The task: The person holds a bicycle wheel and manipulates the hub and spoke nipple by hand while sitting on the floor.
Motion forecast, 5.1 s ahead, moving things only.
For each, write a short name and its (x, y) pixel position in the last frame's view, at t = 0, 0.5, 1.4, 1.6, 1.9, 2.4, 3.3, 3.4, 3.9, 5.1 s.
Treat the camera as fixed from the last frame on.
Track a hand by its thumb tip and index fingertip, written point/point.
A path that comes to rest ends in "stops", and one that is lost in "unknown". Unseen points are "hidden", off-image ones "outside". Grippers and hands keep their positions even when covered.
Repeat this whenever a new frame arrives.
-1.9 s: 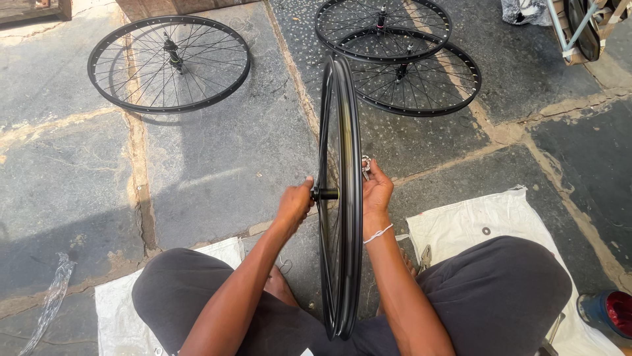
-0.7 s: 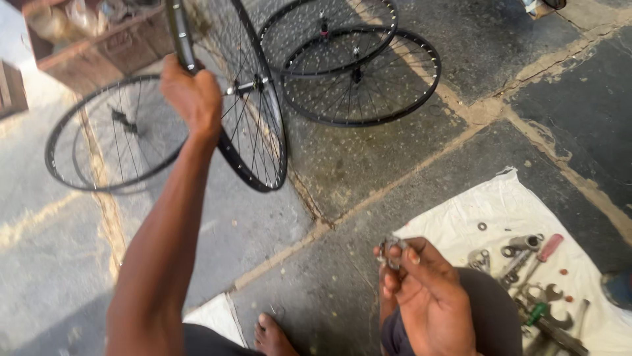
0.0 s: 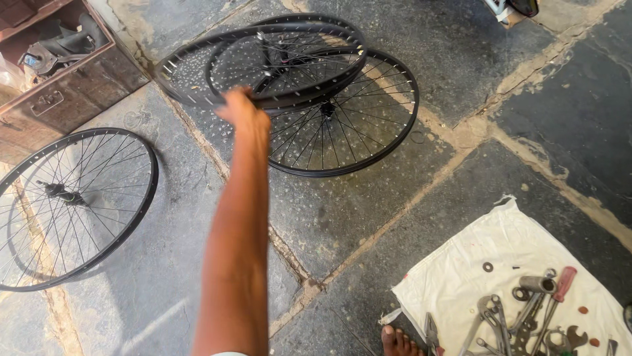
black spoked bicycle wheel: (265, 65) (280, 67) (280, 67) (280, 67) (280, 67) hidden hidden hidden hidden hidden
black spoked bicycle wheel: (65, 200) (65, 200) (84, 229) (121, 271) (180, 343) outside outside outside outside outside
round metal spoke wrench: hidden hidden hidden (439, 354) outside outside (309, 304) (309, 299) (315, 350) outside
left hand: (235, 73)/(221, 76) (251, 135)/(258, 132) (93, 271)/(97, 277) (112, 348)/outside outside outside outside outside outside outside
right hand: (386, 303)/(381, 303) (391, 307)/(388, 307) (389, 290)/(380, 285) (427, 326)/(410, 314) outside (311, 335)/(320, 342) (315, 280)/(305, 293) (317, 281)/(308, 294) outside outside

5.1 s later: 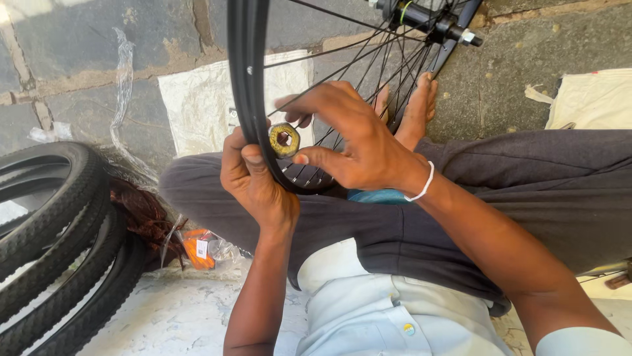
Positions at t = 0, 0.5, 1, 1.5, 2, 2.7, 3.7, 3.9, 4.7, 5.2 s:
black spoked bicycle wheel: (385, 30) (374, 30) (387, 37) (384, 52) (378, 56) (383, 61) (401, 63) (400, 64) (394, 56) (399, 53)
round metal spoke wrench: (283, 139) (277, 132) (295, 142) (318, 137) (283, 154) (287, 157) (370, 171) (323, 155) (286, 154) (286, 162)
left hand: (253, 152)/(265, 132) (244, 143)/(255, 129) (267, 178)/(276, 151) (259, 157)/(264, 128) (248, 152)/(267, 144) (255, 157)/(271, 150) (285, 197)/(280, 158) (275, 177)/(266, 132) (246, 162)/(261, 152) (252, 168)/(265, 157)
right hand: (302, 164)/(290, 118) (286, 140)/(271, 102) (301, 168)/(297, 140) (320, 157)/(319, 125) (280, 175)/(264, 133) (302, 184)/(284, 149) (354, 195)/(378, 164) (320, 173)/(333, 140) (289, 161)/(281, 124) (290, 183)/(269, 139)

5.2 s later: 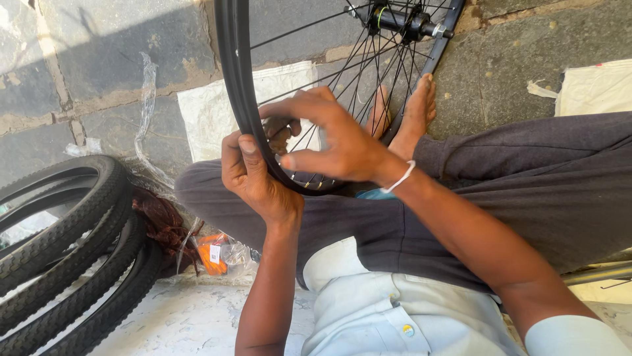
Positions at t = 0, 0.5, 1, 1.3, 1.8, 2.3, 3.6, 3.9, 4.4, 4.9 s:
black spoked bicycle wheel: (380, 28) (382, 31) (381, 31) (382, 32) (398, 29) (392, 30) (366, 31) stops
round metal spoke wrench: (278, 135) (281, 133) (279, 136) (281, 139) (296, 136) (316, 96) (270, 116) stops
left hand: (246, 143)/(261, 136) (248, 143)/(259, 136) (250, 146)/(258, 137) (251, 150)/(253, 140) (275, 174)/(272, 151) (253, 134)/(254, 99) (234, 113)/(263, 112) (233, 113)/(263, 116) (237, 120)/(261, 120) (235, 125)/(257, 122)
right hand: (282, 156)/(262, 114) (291, 140)/(269, 99) (291, 161)/(269, 117) (290, 162)/(286, 137) (310, 171)/(292, 135) (314, 122)/(321, 87) (283, 138)/(276, 111) (280, 137)/(273, 115) (287, 135)/(268, 94) (280, 144)/(268, 110)

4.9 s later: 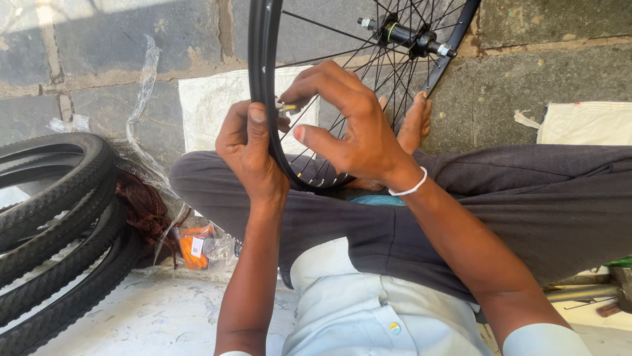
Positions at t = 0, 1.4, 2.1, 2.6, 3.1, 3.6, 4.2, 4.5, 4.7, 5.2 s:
round metal spoke wrench: (288, 108) (277, 100) (277, 101) (279, 101) (314, 110) (288, 129) (293, 133) (302, 136) (301, 110) (281, 106)
left hand: (251, 112)/(270, 112) (243, 101)/(258, 100) (244, 102)/(261, 103) (255, 130)/(263, 120) (255, 130)/(264, 115) (255, 130)/(271, 119) (262, 133)/(276, 122) (276, 160)/(268, 132) (271, 144)/(280, 118) (248, 110)/(260, 100)
right hand: (293, 134)/(286, 100) (284, 113)/(278, 79) (284, 108)/(283, 56) (286, 125)/(276, 91) (310, 134)/(309, 107) (293, 151)/(275, 104) (300, 153)/(282, 106) (310, 153)/(298, 106) (309, 125)/(307, 105) (296, 134)/(286, 88)

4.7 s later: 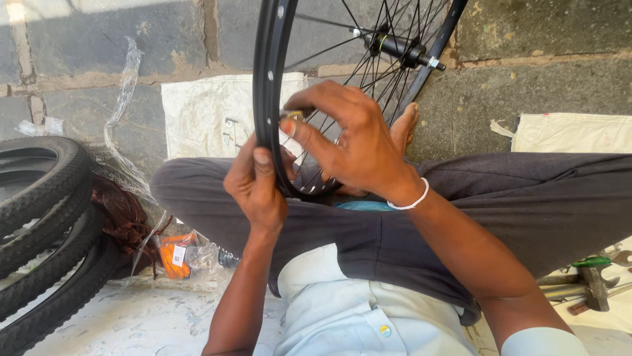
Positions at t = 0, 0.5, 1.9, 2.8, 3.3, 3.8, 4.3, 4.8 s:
round metal spoke wrench: (291, 117) (270, 113) (269, 115) (288, 78) (281, 110) (278, 117) (279, 110) (279, 117)
left hand: (261, 150)/(269, 124) (237, 116)/(249, 107) (238, 118)/(252, 120) (253, 129)/(257, 96) (248, 115)/(251, 86) (245, 111)/(256, 93) (244, 115)/(263, 110) (245, 114)/(263, 112)
right hand: (298, 132)/(297, 112) (285, 140)/(276, 95) (267, 138)/(264, 95) (293, 95)/(292, 82) (295, 139)/(287, 99) (287, 140)/(284, 111) (282, 140)/(269, 99) (282, 129)/(287, 92)

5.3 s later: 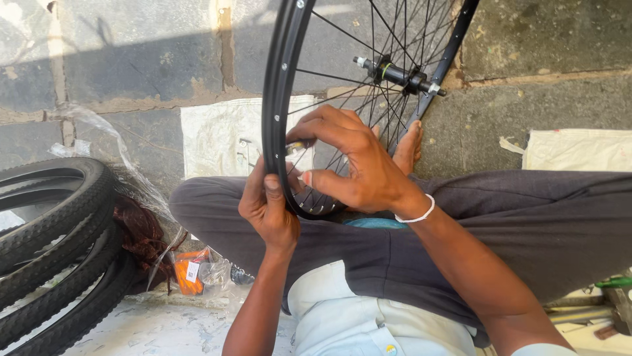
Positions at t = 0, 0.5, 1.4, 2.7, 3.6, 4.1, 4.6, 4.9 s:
round metal spoke wrench: (295, 146) (308, 115) (280, 129) (295, 157) (294, 160) (292, 162) (300, 168) (335, 150)
left hand: (271, 173)/(268, 147) (261, 135)/(266, 113) (253, 138)/(263, 133) (263, 159)/(279, 149) (266, 159)/(283, 153) (266, 160)/(282, 154) (266, 175)/(276, 165) (284, 184)/(280, 154)
right hand: (303, 174)/(293, 139) (298, 140)/(301, 110) (290, 153)/(279, 123) (307, 165)/(296, 137) (310, 164)/(295, 125) (299, 182)/(294, 158) (301, 181)/(303, 160) (321, 170)/(337, 144)

